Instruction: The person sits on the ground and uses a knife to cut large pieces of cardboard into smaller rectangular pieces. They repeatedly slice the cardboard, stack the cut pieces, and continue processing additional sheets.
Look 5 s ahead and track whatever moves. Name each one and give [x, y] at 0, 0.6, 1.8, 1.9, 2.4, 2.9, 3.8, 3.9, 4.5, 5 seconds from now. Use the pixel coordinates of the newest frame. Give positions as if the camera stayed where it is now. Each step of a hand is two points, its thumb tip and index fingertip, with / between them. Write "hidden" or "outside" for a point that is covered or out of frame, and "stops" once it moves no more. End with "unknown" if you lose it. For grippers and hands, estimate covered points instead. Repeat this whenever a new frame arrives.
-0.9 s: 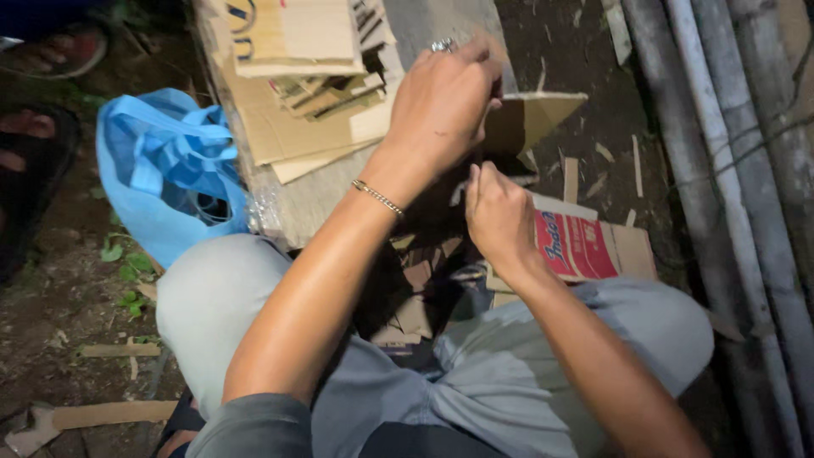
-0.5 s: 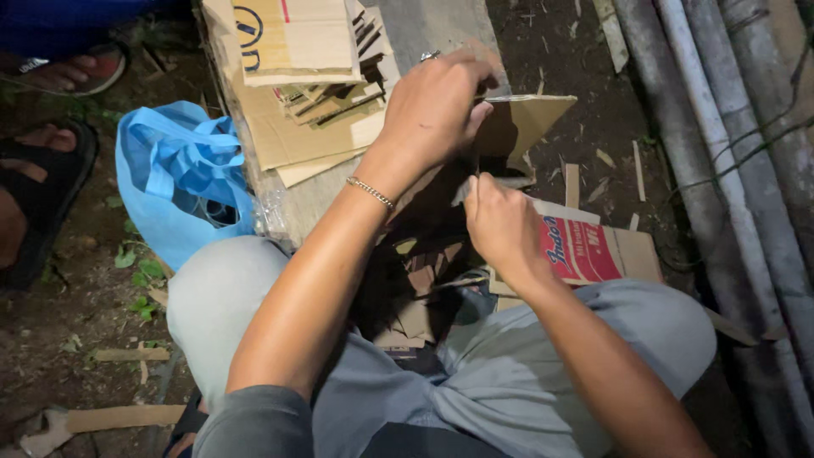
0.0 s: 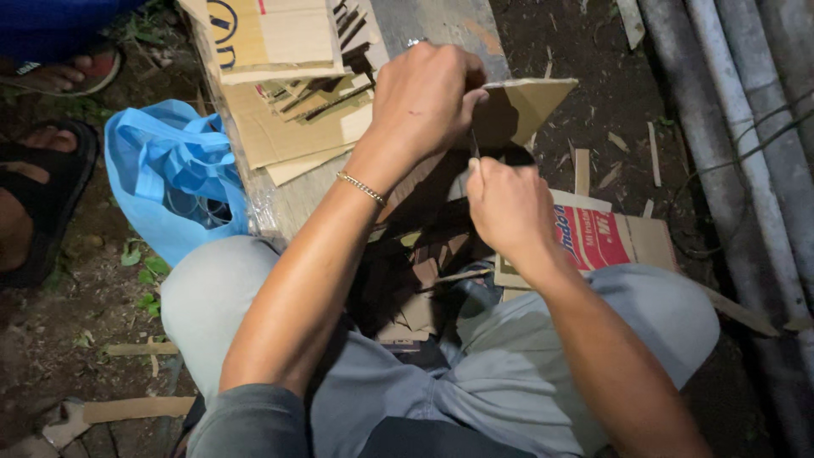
plain brown cardboard piece: [499, 122] [501, 118] [489, 120] [487, 121] [501, 121] [488, 131] [491, 130] [488, 126] [483, 130] [481, 167]
knife with a long flat blade: [474, 145] hidden [460, 166] [458, 166] [459, 173] [459, 179] [466, 192] [465, 197] [588, 78] [529, 93]
left hand: [481, 96]/[474, 82] [473, 115]/[473, 98] [460, 107]/[460, 88] [466, 115]/[460, 92] [459, 109]/[465, 93] [457, 102]/[465, 93] [458, 106]/[467, 97] [453, 110]/[464, 102] [479, 149]/[461, 121] [442, 99]/[450, 103]
right hand: [472, 165]/[481, 184] [470, 154]/[472, 155] [459, 180]/[469, 192] [459, 184]/[469, 197] [466, 166]/[468, 167] [457, 192]/[467, 205] [461, 214]/[473, 226] [467, 226]/[480, 238] [586, 109]/[562, 130] [530, 125]/[539, 142]

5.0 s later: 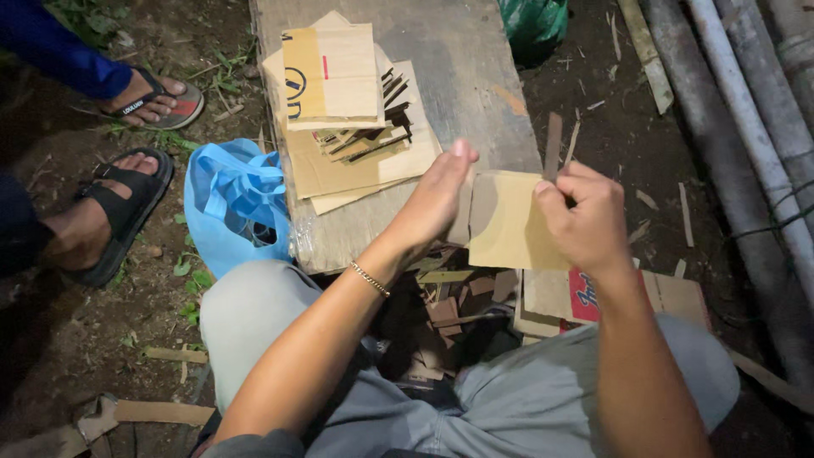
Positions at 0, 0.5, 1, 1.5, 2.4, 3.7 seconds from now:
plain brown cardboard piece: [504, 219] [502, 191] [539, 178] [496, 179] [359, 95] [337, 77]
knife with a long flat blade: [552, 155] [648, 135] [668, 156] [628, 123] hidden hidden
left hand: [470, 155]/[478, 158] [470, 168]/[458, 138] [505, 209]/[505, 173] [456, 213]/[455, 173] [316, 72]/[258, 38] [260, 55]/[295, 57]
right hand: [552, 183]/[561, 200] [616, 145]/[587, 150] [647, 166]/[615, 156] [600, 138]/[572, 152] [397, 124]/[401, 45] [360, 59]/[397, 52]

